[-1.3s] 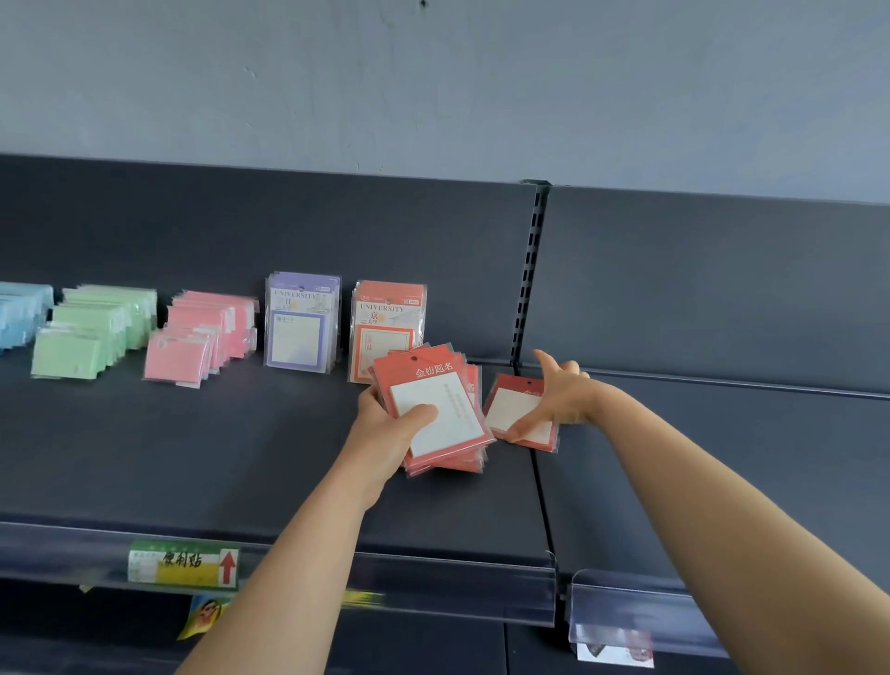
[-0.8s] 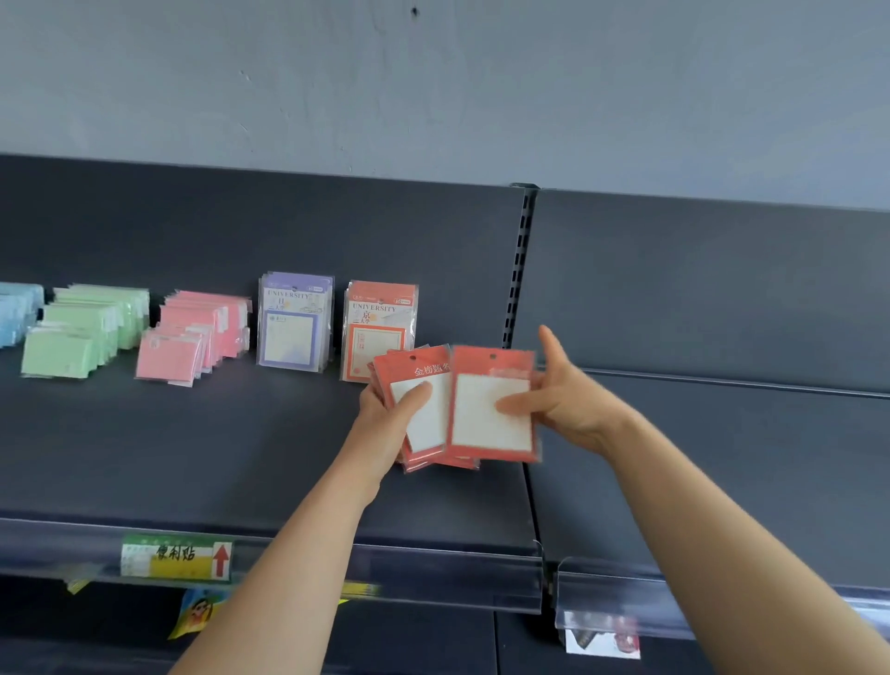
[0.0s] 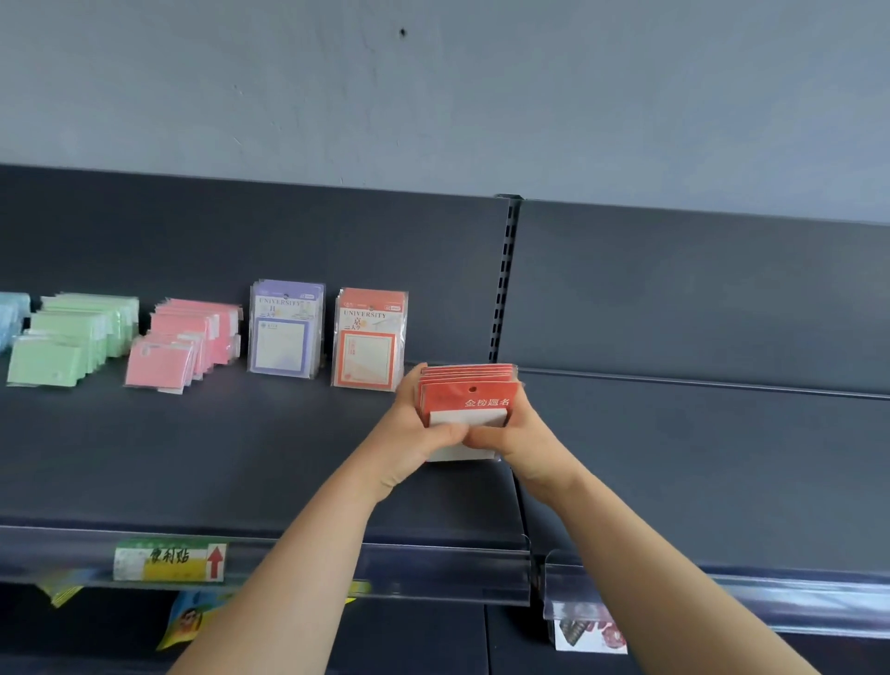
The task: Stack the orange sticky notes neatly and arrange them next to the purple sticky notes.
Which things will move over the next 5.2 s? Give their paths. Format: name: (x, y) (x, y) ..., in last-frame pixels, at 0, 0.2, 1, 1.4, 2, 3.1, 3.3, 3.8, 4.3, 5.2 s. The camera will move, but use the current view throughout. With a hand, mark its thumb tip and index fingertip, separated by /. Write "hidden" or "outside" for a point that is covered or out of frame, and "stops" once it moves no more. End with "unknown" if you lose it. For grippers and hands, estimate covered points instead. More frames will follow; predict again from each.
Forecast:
stack of orange-red sticky note packs: (467, 406) (463, 390) (464, 381) (464, 353) (459, 348) (451, 346) (451, 346) (451, 346) (451, 346) hidden
single orange-red sticky note pack: (469, 419) (464, 401) (463, 393) (463, 361) (458, 356) (452, 355) (452, 355) (452, 355) (452, 355) hidden
left hand: (466, 431)/(451, 374) (463, 403)/(442, 360) (452, 415)/(437, 365) (452, 374)/(433, 345) (447, 366)/(423, 341) (381, 368)/(383, 365) (329, 371)/(332, 348) (204, 374)/(215, 351) (76, 390)/(92, 385) outside
right hand: (464, 445)/(470, 386) (461, 423)/(469, 379) (471, 428)/(470, 374) (469, 388)/(469, 352) (451, 371)/(468, 345) (442, 376)/(464, 336) (398, 376)/(421, 341) (299, 374)/(325, 327) (185, 384)/(208, 340) outside

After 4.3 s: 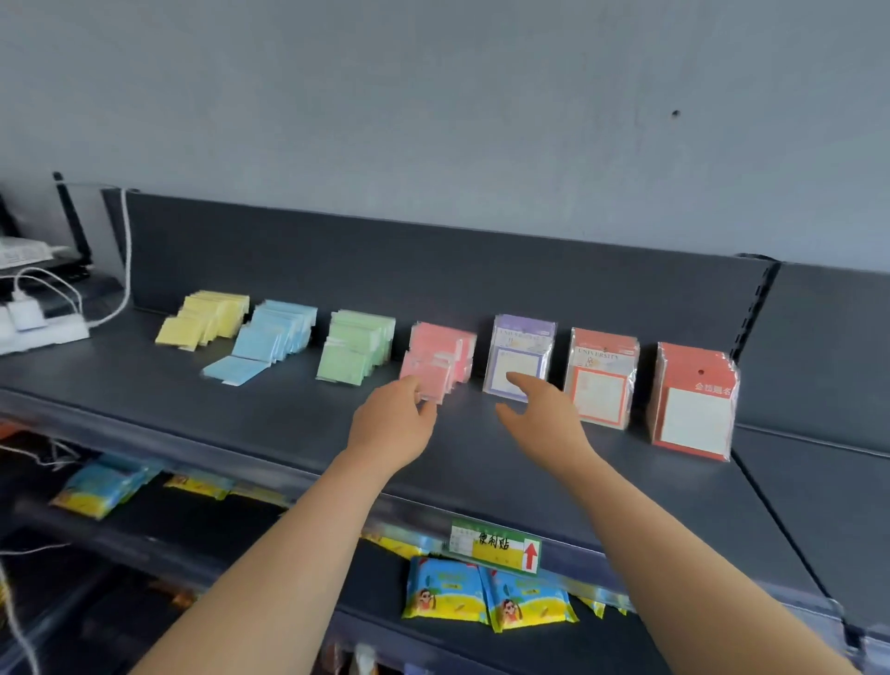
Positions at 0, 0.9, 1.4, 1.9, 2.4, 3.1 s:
light blue sticky note pack: (235, 370) (249, 373) (272, 346) (267, 351) (275, 345) (271, 345)
left hand: (427, 395)/(424, 392) (242, 379)/(230, 355) (273, 358)/(250, 348) (268, 364)/(239, 346) (256, 354)/(254, 348) (252, 352)/(241, 340)
right hand: (502, 402)/(507, 367) (277, 367)/(269, 350) (281, 357)/(279, 347) (288, 357)/(269, 359) (284, 360)/(279, 354) (279, 356)/(274, 351)

